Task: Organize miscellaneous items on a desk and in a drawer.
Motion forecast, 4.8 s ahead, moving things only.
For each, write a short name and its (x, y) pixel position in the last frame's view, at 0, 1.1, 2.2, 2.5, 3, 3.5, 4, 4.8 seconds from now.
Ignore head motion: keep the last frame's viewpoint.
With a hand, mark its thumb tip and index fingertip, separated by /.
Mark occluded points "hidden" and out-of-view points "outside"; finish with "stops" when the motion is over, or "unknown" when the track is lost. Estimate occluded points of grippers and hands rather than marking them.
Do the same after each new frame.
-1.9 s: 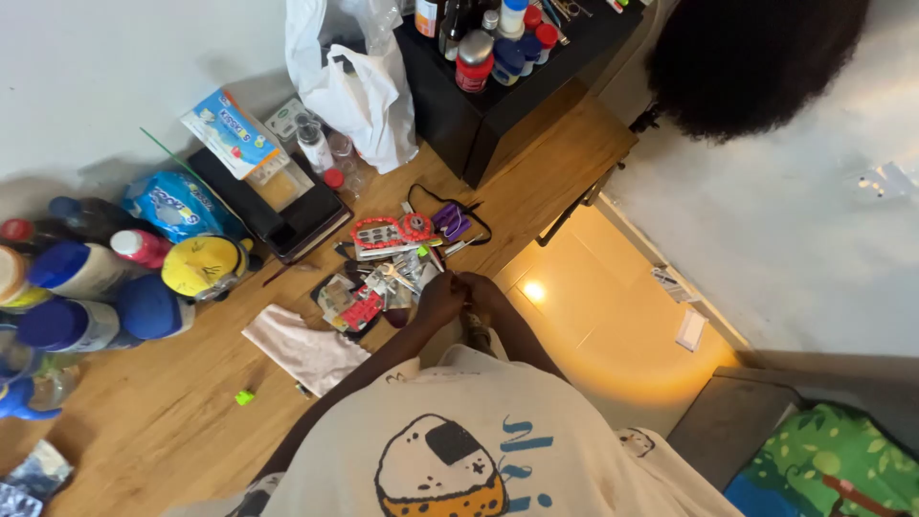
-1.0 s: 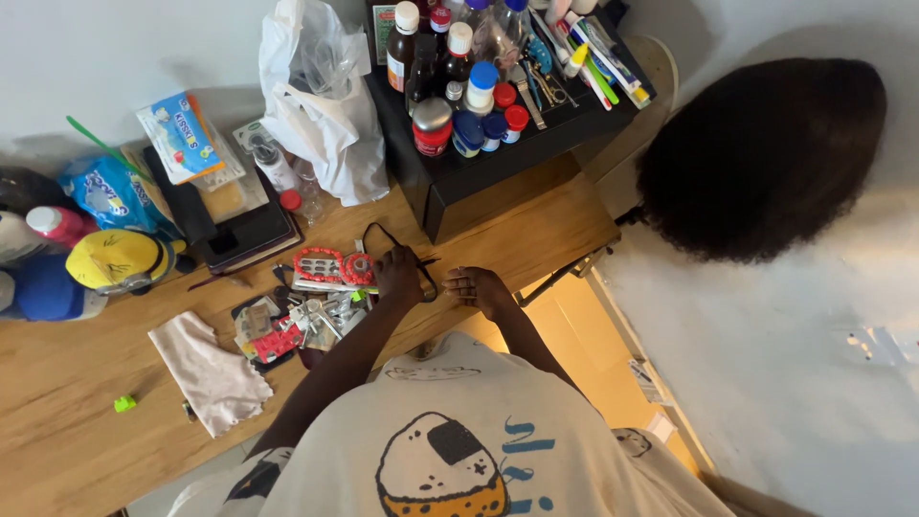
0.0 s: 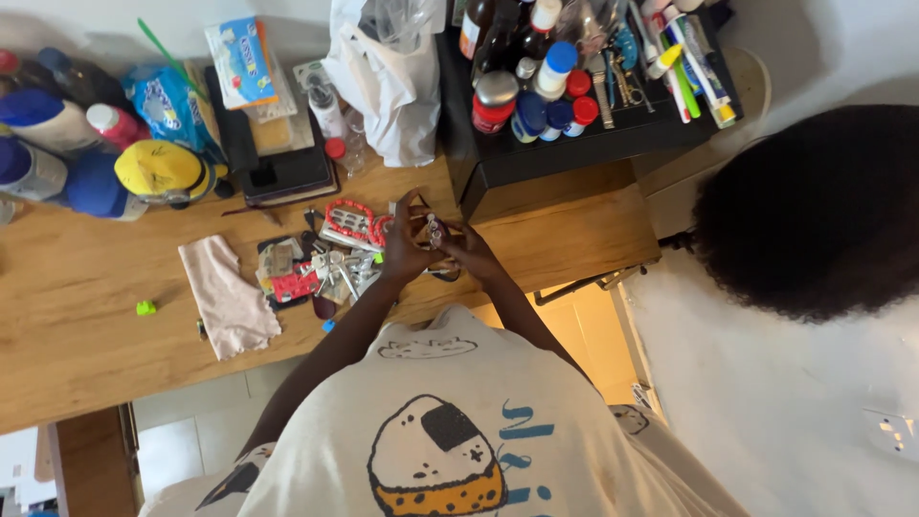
purple battery pack: (434, 230) (458, 219) (408, 226) (352, 233) (216, 294) (71, 371) outside outside
left hand: (450, 251)/(416, 190) (414, 209)/(416, 206) (345, 261)/(333, 256) (325, 274)/(299, 261) (161, 327)/(154, 332) outside/(9, 398) outside outside
right hand: (438, 240)/(441, 223) (486, 195)/(438, 212) (435, 215)/(389, 211) (350, 270)/(342, 227) (191, 336)/(179, 300) (47, 409)/outside outside outside

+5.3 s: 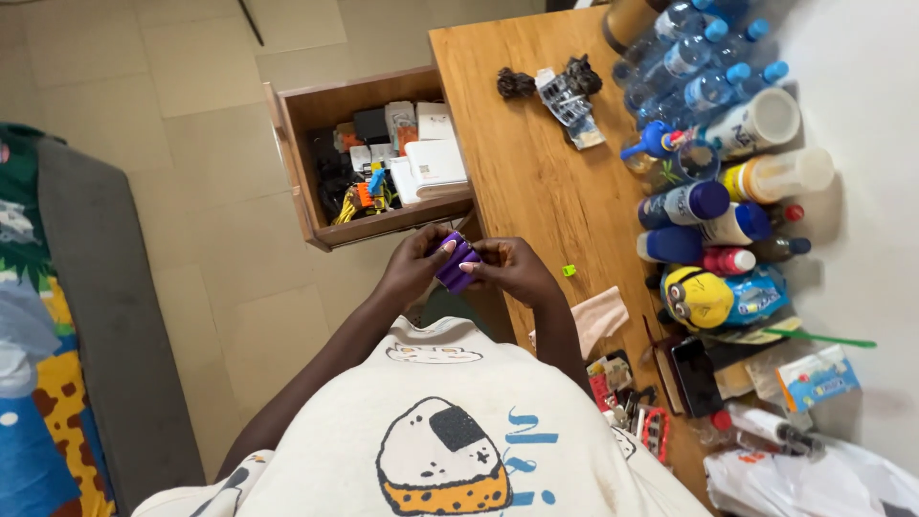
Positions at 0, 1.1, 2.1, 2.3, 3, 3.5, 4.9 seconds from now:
purple battery pack: (457, 261) (411, 196) (405, 167) (408, 166) (408, 171) (409, 173) (398, 138)
left hand: (454, 243)/(456, 239) (409, 192)/(406, 191) (395, 153)/(394, 161) (398, 153)/(397, 160) (402, 165)/(400, 171) (409, 169)/(396, 165) (460, 229)/(471, 237)
right hand: (466, 267)/(461, 257) (427, 190)/(427, 176) (411, 154)/(410, 152) (410, 156)/(408, 154) (406, 162)/(417, 156) (413, 166)/(408, 162) (469, 230)/(468, 233)

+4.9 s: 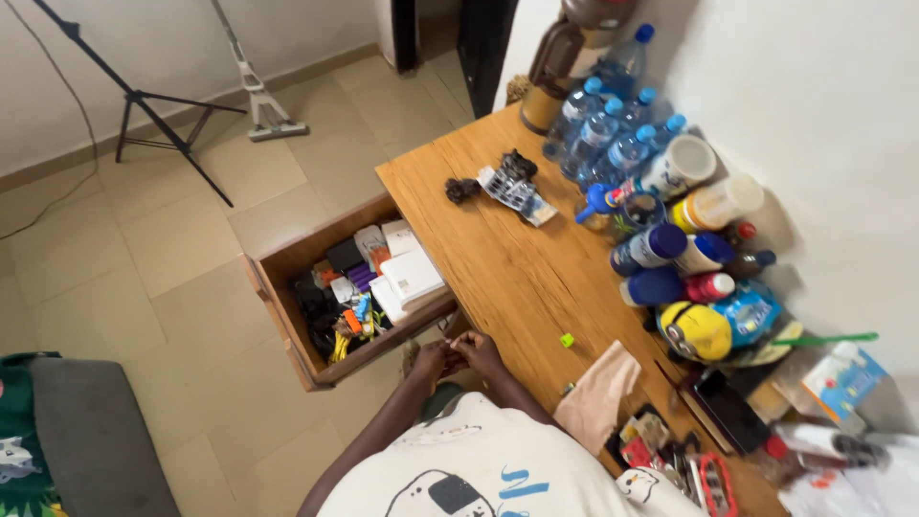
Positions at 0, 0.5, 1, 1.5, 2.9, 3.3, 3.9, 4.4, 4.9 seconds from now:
red bead necklace: (717, 485) (717, 485) (717, 485) (717, 485) outside outside (742, 506) (747, 511) outside
left hand: (447, 341)/(459, 344) (482, 355)/(490, 365) (529, 370)/(524, 381) (618, 449)/(615, 462) outside outside outside outside outside
right hand: (454, 341)/(455, 343) (486, 359)/(484, 358) (540, 384)/(534, 384) (634, 461)/(627, 456) outside outside outside outside outside

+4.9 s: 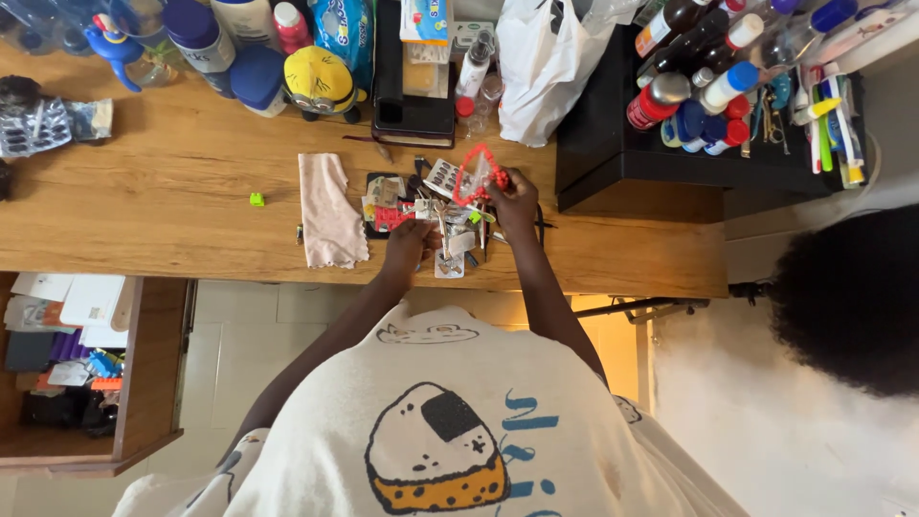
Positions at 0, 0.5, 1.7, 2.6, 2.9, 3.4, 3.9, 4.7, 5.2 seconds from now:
red bead necklace: (481, 177) (469, 196) (513, 185) (544, 186) (552, 191) (549, 201) (553, 201) (533, 209) (525, 215)
small clear round plastic container: (481, 180) (450, 175) (482, 169) (516, 170) (526, 169) (532, 174) (532, 183) (510, 201) (493, 206)
small silver wrench: hidden hidden hidden hidden hidden hidden (430, 200) (454, 198) (461, 198)
left hand: (426, 222)/(435, 230) (450, 184)/(449, 177) (428, 163)/(427, 161) (439, 221)/(428, 224) (440, 220)/(431, 222) (440, 220)/(432, 220) (432, 182)/(424, 184) (455, 183)/(456, 181) (482, 199)/(481, 191)
right hand: (486, 182)/(491, 170) (479, 182)/(472, 168) (499, 175)/(504, 167) (528, 177)/(541, 150) (535, 180)/(558, 148) (549, 182)/(555, 159) (555, 187)/(554, 173) (530, 197)/(528, 187) (536, 188)/(521, 188)

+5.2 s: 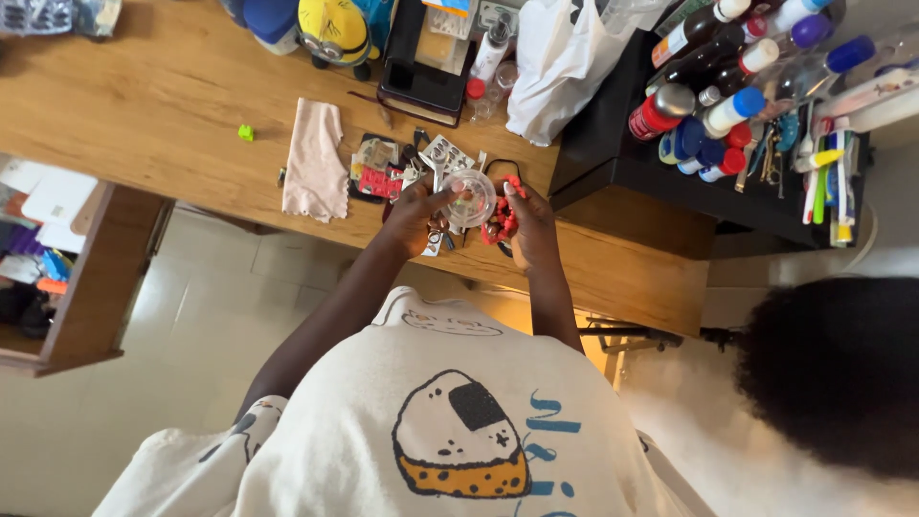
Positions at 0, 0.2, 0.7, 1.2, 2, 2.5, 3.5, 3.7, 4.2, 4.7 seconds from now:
red bead necklace: (503, 217) (480, 210) (270, 214) outside outside hidden hidden hidden hidden outside
small clear round plastic container: (467, 198) (442, 192) (285, 183) (97, 210) outside outside hidden hidden hidden outside
small silver wrench: (437, 184) (412, 180) (254, 193) (55, 235) outside outside outside outside outside outside
left hand: (457, 188)/(459, 181) (430, 187)/(436, 179) (260, 179)/(270, 172) (42, 215)/(61, 204) outside outside outside outside outside outside
right hand: (512, 188)/(498, 185) (520, 173)/(483, 179) (358, 174)/(327, 166) (48, 209)/(22, 174) outside outside outside outside outside outside

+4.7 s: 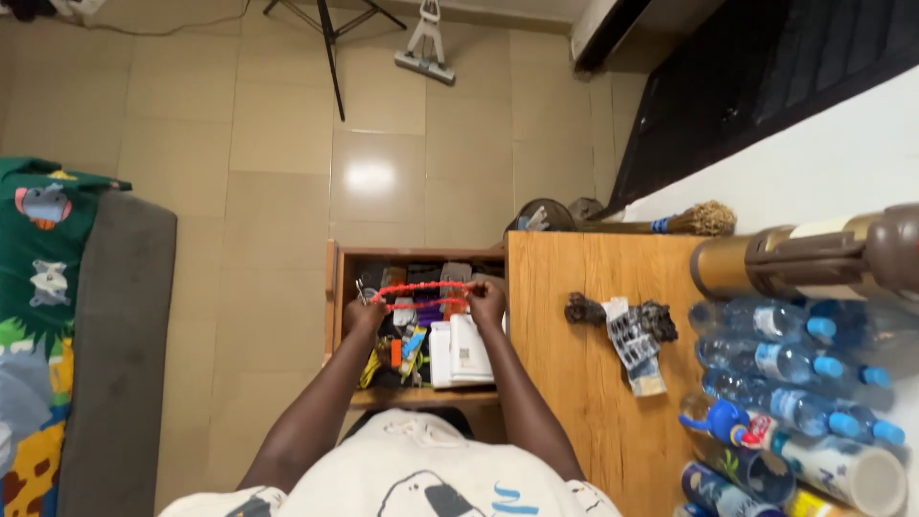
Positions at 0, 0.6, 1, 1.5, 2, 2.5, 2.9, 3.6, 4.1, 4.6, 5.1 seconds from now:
red bead necklace: (424, 294) (429, 317) (433, 314) (434, 318) (447, 295) stops
small clear round plastic container: (370, 283) (372, 308) (376, 301) (378, 308) (416, 307) hidden hidden hidden hidden hidden hidden
small silver wrench: (362, 294) (376, 308) (387, 305) (390, 308) (428, 310) (429, 327) (438, 331) (444, 319) (446, 319) (437, 316) (426, 312)
left hand: (384, 298)/(380, 304) (391, 311)/(381, 317) (395, 310)/(382, 309) (405, 320)/(381, 312) (427, 320)/(418, 306) (419, 338)/(417, 322) (431, 340)/(433, 324) (434, 326)/(439, 323) (435, 324)/(437, 318) (424, 323)/(421, 313) (419, 329)/(416, 333)
right hand: (465, 292)/(467, 287) (468, 299)/(468, 296) (464, 302)/(467, 297) (465, 303)/(466, 301) (441, 302)/(439, 308) (447, 312)/(446, 317) (443, 314)/(444, 318) (455, 319)/(459, 318) (467, 313)/(466, 314) (474, 315)/(465, 317) (456, 334)/(446, 336)

